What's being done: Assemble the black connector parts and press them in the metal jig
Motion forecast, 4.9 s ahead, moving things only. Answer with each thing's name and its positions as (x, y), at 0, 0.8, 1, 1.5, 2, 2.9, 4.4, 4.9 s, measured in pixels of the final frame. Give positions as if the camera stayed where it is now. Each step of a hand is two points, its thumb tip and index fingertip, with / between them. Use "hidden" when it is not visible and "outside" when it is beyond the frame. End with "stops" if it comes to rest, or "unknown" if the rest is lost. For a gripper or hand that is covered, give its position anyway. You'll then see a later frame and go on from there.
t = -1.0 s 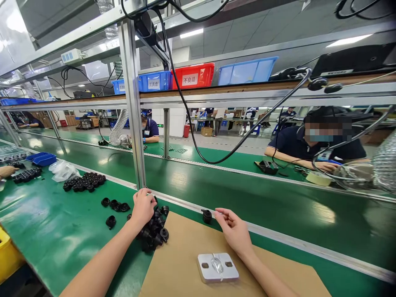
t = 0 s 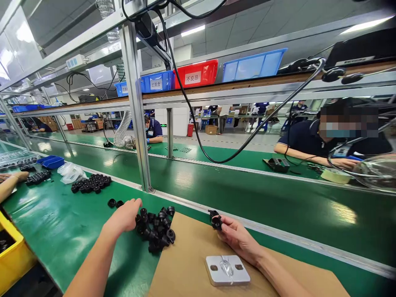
black connector cap: (216, 223) (214, 222) (213, 223) (208, 230) (207, 228) (205, 233) (206, 228) (230, 223)
black connector body: hidden (189, 243) (193, 244) (195, 231) (195, 232) (196, 234) (197, 228) (229, 226)
left hand: (132, 217)/(142, 208) (187, 248)/(188, 241) (194, 257)/(192, 245) (201, 241)/(199, 230) (199, 240)/(200, 224) (200, 241)/(203, 226) (194, 232)/(197, 217) (172, 214)/(175, 205)
right hand: (222, 226)/(213, 222) (218, 223)/(209, 219) (216, 224)/(208, 219) (209, 235)/(203, 224) (210, 234)/(202, 224) (205, 238)/(199, 230) (207, 235)/(200, 225) (230, 222)/(232, 225)

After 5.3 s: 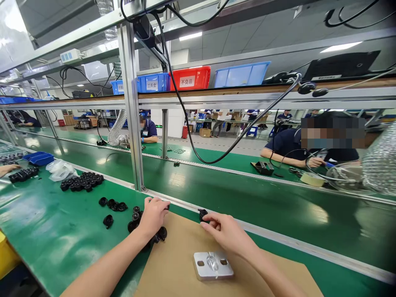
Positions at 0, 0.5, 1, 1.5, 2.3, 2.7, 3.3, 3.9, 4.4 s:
black connector cap: hidden (194, 226) (194, 227) (201, 220) (195, 228) (193, 228) (191, 231) (192, 235) (192, 232)
black connector body: hidden hidden hidden (183, 244) (184, 231) (183, 230) (183, 231) (184, 234) (184, 231)
left hand: (167, 208)/(174, 206) (163, 207)/(169, 203) (138, 205)/(140, 205) (186, 248)/(195, 245) (188, 241)/(187, 231) (188, 238)/(191, 226) (188, 239)/(189, 225) (190, 244)/(192, 230) (188, 241)/(189, 222)
right hand: (202, 222)/(202, 222) (192, 235)/(190, 215) (193, 236)/(190, 216) (198, 228)/(194, 214) (198, 234)/(192, 225) (196, 234)/(188, 225) (198, 236)/(187, 229) (196, 233)/(195, 240) (196, 239)/(190, 229)

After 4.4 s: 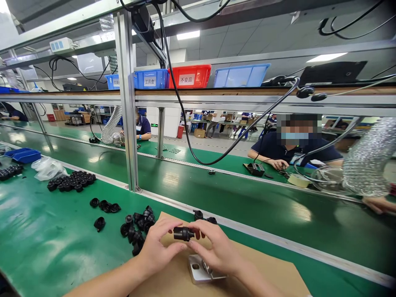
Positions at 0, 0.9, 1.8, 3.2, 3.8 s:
black connector cap: (187, 234) (191, 227) (218, 223) stops
black connector body: (179, 233) (184, 230) (217, 227) stops
left hand: (184, 244)/(185, 225) (176, 233)/(185, 224) (155, 240)/(161, 233) (153, 216)/(162, 208) (126, 220)/(137, 207)
right hand: (191, 242)/(186, 232) (192, 230)/(190, 227) (225, 233)/(227, 238) (201, 227)/(194, 227) (203, 224)/(195, 221)

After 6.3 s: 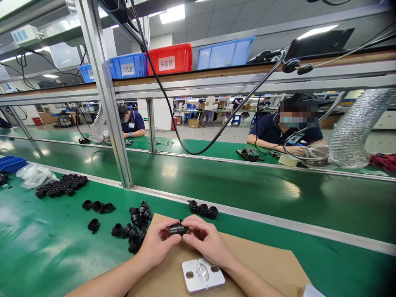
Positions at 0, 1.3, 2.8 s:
black connector cap: (183, 229) (184, 226) (193, 215)
black connector body: (174, 229) (177, 228) (192, 218)
left hand: (181, 237)/(181, 223) (176, 230)/(177, 215) (180, 252)/(185, 227)
right hand: (184, 236)/(180, 227) (182, 232)/(181, 225) (189, 217)/(192, 213)

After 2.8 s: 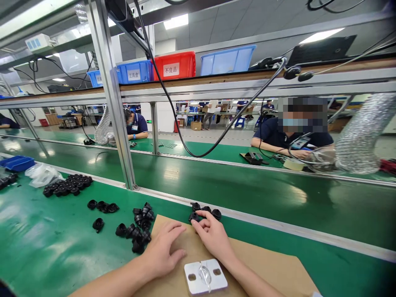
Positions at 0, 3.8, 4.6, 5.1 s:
black connector cap: hidden hidden (167, 208) (188, 233)
left hand: (182, 254)/(188, 229) (112, 221)/(114, 204) (163, 214)/(165, 215) (147, 213)/(156, 206)

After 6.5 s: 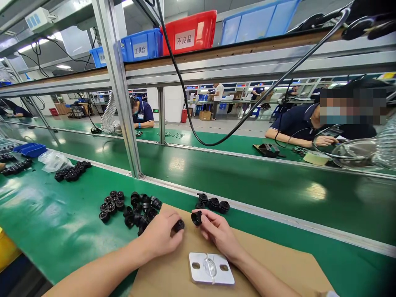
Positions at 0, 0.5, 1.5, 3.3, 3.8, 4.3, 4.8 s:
black connector cap: (197, 218) (195, 221) (193, 221) hidden hidden (191, 216) (187, 197)
black connector body: (178, 225) (180, 223) (185, 222) hidden hidden (184, 217) (186, 200)
left hand: (180, 232)/(184, 230) (185, 232)/(187, 220) (187, 230)/(193, 215) unknown
right hand: (201, 216)/(192, 213) (195, 222)/(191, 216) (192, 228)/(189, 217) unknown

